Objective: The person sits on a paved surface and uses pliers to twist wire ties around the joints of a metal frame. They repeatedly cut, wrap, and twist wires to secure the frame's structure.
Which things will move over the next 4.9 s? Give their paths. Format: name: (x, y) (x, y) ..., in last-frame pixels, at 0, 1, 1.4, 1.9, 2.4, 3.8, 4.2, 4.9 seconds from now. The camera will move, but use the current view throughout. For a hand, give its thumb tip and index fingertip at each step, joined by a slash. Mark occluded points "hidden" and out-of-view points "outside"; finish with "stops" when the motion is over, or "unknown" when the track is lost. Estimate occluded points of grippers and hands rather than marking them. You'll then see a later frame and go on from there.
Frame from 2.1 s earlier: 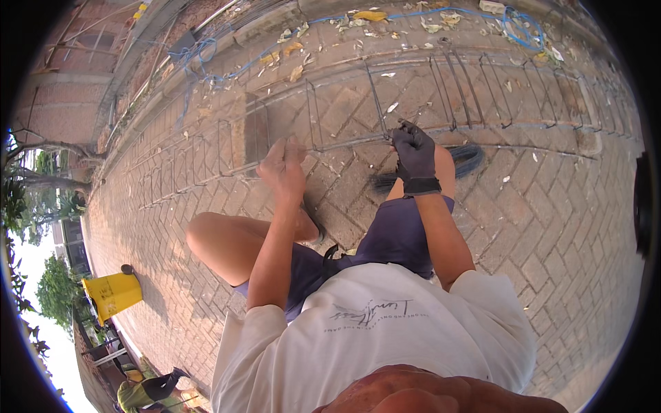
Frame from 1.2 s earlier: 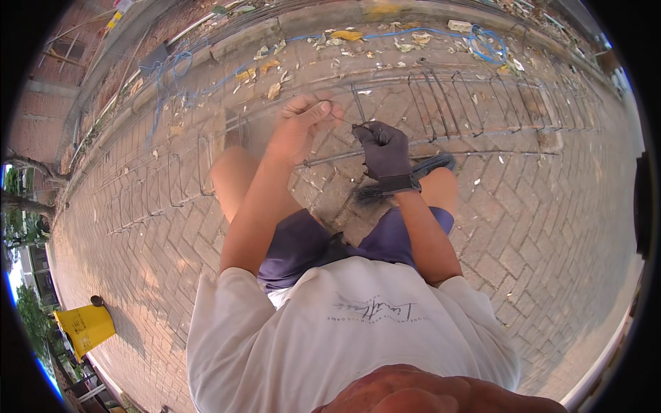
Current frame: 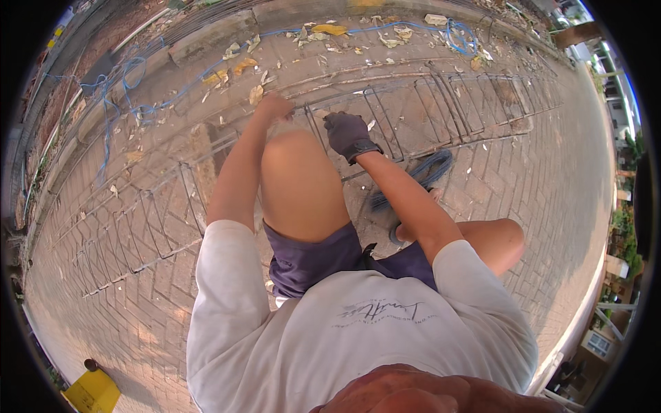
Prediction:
long-handled steel pliers: (448, 101) (448, 101) (448, 101) (448, 101) (448, 101) (448, 101) (448, 101) (394, 56)
thin piece of tie wire: (292, 112) (310, 99) (313, 108) (304, 114) (308, 108) (304, 105) (300, 109) (307, 106)
left hand: (290, 108)/(290, 115) (312, 98)/(309, 96) (319, 102)/(309, 111) (299, 118)/(291, 120) (294, 123)/(293, 124) (304, 110)/(287, 86) (304, 110)/(297, 90) (295, 118)/(310, 102)
right hand: (328, 124)/(329, 123) (316, 128)/(314, 125) (317, 127)/(317, 125) (316, 118)/(321, 121) (325, 107)/(326, 107) (317, 105)/(322, 100) (448, 116)/(462, 108) (440, 68)/(419, 53)

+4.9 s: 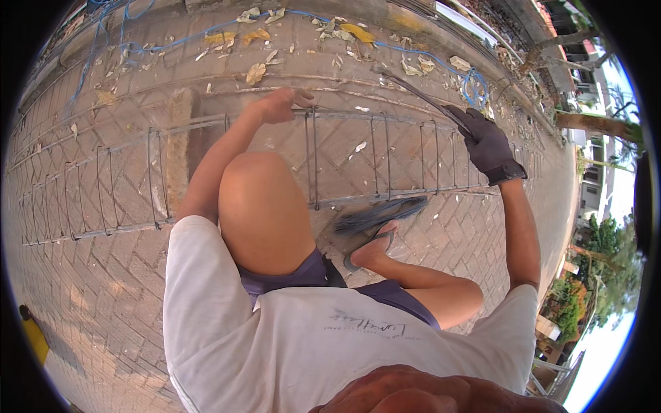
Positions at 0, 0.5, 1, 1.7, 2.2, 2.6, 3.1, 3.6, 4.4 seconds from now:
long-handled steel pliers: (426, 98) (355, 88) (346, 79) (349, 81) (361, 128) (366, 124) (367, 102) (364, 94) (369, 110)
right hand: (466, 130)/(453, 107) (415, 62)/(367, 49) (400, 47)/(351, 43) (391, 53)/(354, 48) (395, 159)/(412, 165) (418, 163)/(418, 141) (414, 100)/(429, 93) (415, 91)/(404, 67) (412, 118)/(433, 115)

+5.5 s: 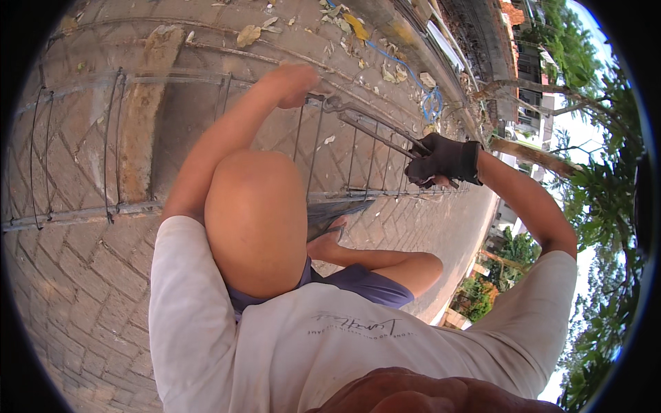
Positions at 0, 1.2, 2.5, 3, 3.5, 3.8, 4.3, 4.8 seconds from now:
long-handled steel pliers: (374, 126) (380, 117) (399, 163) (418, 162) (416, 171) (414, 177) stops
thin piece of tie wire: (315, 94) (315, 90) (449, 125) (401, 148) (432, 165) (435, 165) (425, 178) (402, 196)
left hand: (291, 92)/(303, 91) (289, 92)/(334, 70) (464, 120)/(464, 116) (396, 164)/(394, 152) (431, 167)/(429, 158) (433, 164)/(435, 162) (417, 171)/(425, 166) (402, 181)/(402, 182)
right hand: (417, 178)/(425, 175) (424, 147)/(433, 156) (414, 206)/(402, 197) (413, 185)/(424, 171) (434, 173)/(432, 166) (434, 172)/(439, 162) (430, 186)/(424, 186) (401, 208)/(400, 205)

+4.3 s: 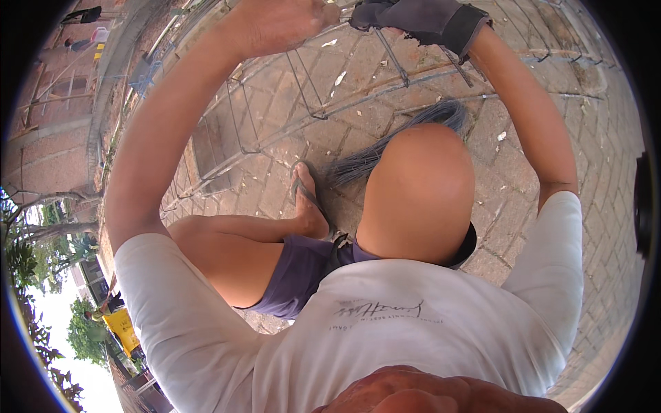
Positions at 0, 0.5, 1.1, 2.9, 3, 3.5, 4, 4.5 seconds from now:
thin piece of tie wire: (344, 21) (391, 70) (361, 131) (328, 114) (315, 105) (327, 130) (329, 122) (324, 121)
left hand: (303, 33)/(324, 14) (351, 54)/(371, 54) (329, 134)/(345, 101) (307, 105)/(302, 95) (312, 109)/(311, 97) (317, 132)/(323, 133) (320, 120)/(308, 116) (316, 124)/(319, 115)
right hand: (357, 20)/(377, 27) (405, 88)/(412, 85) (378, 137)/(377, 138) (347, 130)/(342, 120) (345, 128)/(338, 117) (329, 123)/(340, 126) stops

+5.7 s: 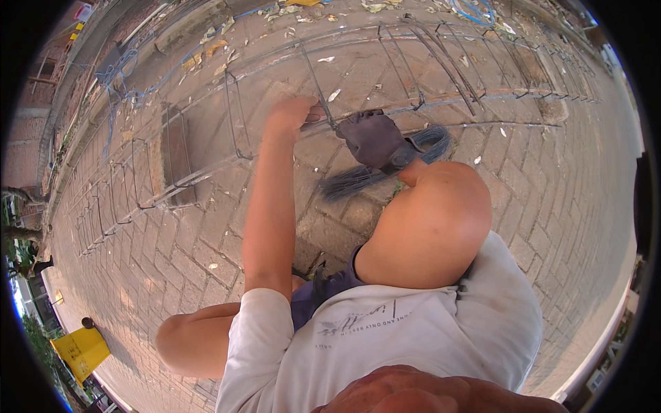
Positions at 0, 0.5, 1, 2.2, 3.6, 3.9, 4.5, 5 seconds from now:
long-handled steel pliers: (442, 60) (442, 60) (442, 60) (442, 60) (383, 108) (372, 108) (378, 122) (374, 92)
thin piece of tie wire: (330, 123) (339, 131) (346, 119) (344, 119) (340, 113) (336, 113) stops
left hand: (316, 97)/(319, 104) (336, 139)/(335, 127) (340, 133)/(345, 118) (339, 126)/(323, 83) (331, 124)/(344, 79) (329, 125)/(343, 80) (324, 119)/(342, 81) (319, 117)/(322, 83)
right hand: (349, 138)/(346, 133) (346, 138)/(354, 140) (362, 140)/(358, 133) (370, 89)/(375, 80) (467, 107)/(424, 84) (453, 90)/(408, 70) (451, 139)/(413, 97) (446, 57)/(438, 39)

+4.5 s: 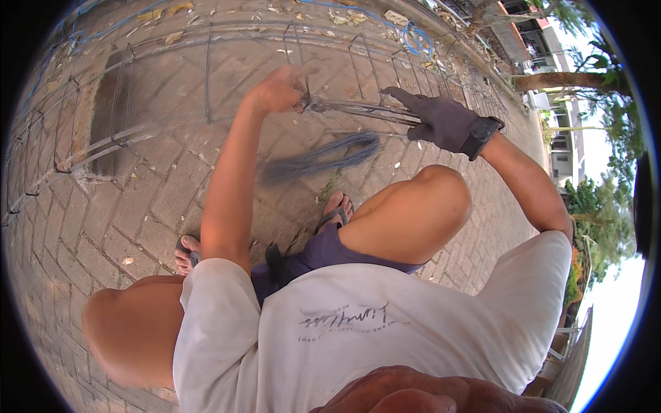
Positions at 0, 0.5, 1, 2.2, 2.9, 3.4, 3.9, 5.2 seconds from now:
long-handled steel pliers: (362, 109) (367, 86) (341, 63) (363, 93) (355, 83) (353, 77) (372, 106) (374, 94)
left hand: (294, 99)/(317, 71) (288, 97)/(297, 67) (384, 40)/outside (404, 83)/(403, 63) (396, 68)/(391, 53) (381, 46)/(383, 47) (407, 113)/(411, 107) (416, 103)/(417, 95)
right hand: (414, 135)/(391, 98) (429, 77)/(427, 63) (380, 16)/(386, 7) (432, 80)/(423, 55) (418, 54)/(411, 31) (400, 32)/(400, 23) (433, 124)/(428, 107) (447, 97)/(452, 88)

